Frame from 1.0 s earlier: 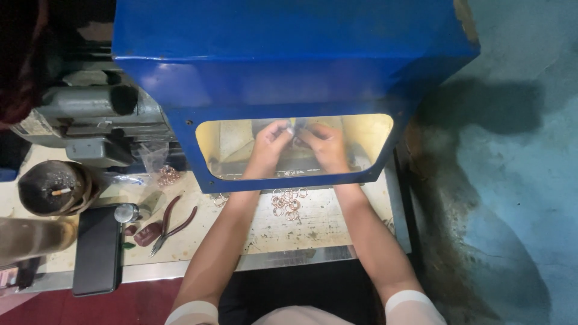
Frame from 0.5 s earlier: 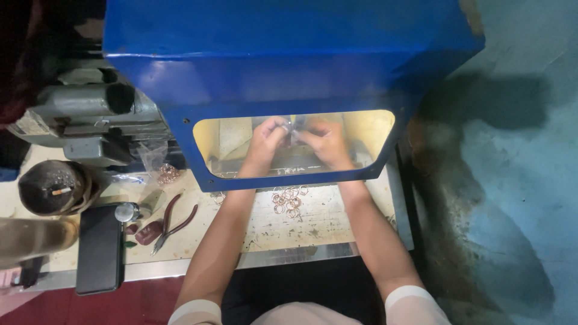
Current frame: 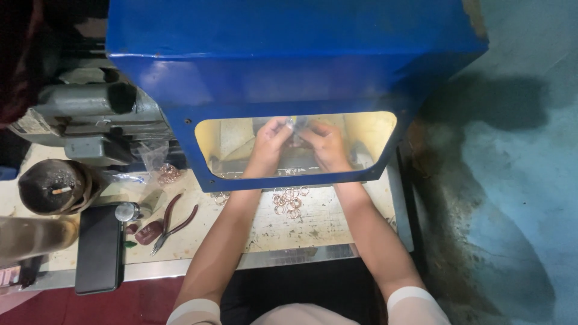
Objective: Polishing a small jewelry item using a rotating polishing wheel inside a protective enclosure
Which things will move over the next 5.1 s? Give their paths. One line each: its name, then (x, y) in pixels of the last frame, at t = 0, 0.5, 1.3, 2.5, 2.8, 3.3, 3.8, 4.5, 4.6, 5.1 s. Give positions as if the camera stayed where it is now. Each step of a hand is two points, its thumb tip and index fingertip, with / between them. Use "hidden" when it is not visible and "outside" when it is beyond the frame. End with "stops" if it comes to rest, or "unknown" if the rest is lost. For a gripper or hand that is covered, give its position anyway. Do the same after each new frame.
small shiny metal ring: hidden hidden hidden hidden hidden hidden hidden (68, 309) (71, 313) (110, 295)
left hand: (294, 125)/(296, 121) (293, 132)/(297, 127) (288, 122)/(287, 120) (295, 122)/(294, 116) (295, 123)/(296, 117) (293, 131)/(291, 120) (272, 184)/(266, 167) (74, 317)/(62, 301) (83, 315)/(73, 290) (123, 290)/(123, 290)
right hand: (290, 130)/(294, 132) (295, 135)/(298, 135) (288, 130)/(294, 126) (296, 131)/(298, 131) (296, 126)/(298, 130) (297, 135)/(298, 135) (293, 137)/(294, 134) (275, 174)/(272, 173) (274, 173)/(273, 174) (270, 178)/(268, 172)

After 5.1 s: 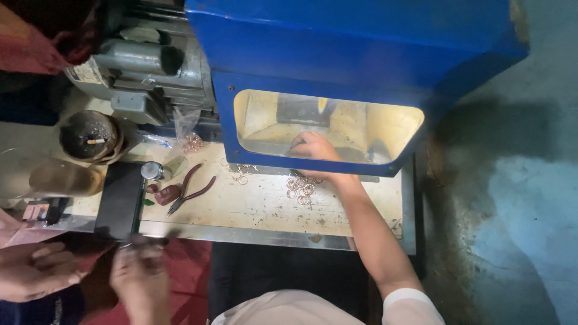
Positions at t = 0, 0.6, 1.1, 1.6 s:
small shiny metal ring: (126, 246) (309, 115) (318, 121) (316, 128)
left hand: (138, 244)/(138, 245) (308, 110)/(307, 113) (312, 120)/(317, 111) (322, 123)/(322, 113)
right hand: (288, 165)/(287, 159) (315, 128)/(318, 119) (317, 125)/(319, 125) (318, 126)/(321, 131)

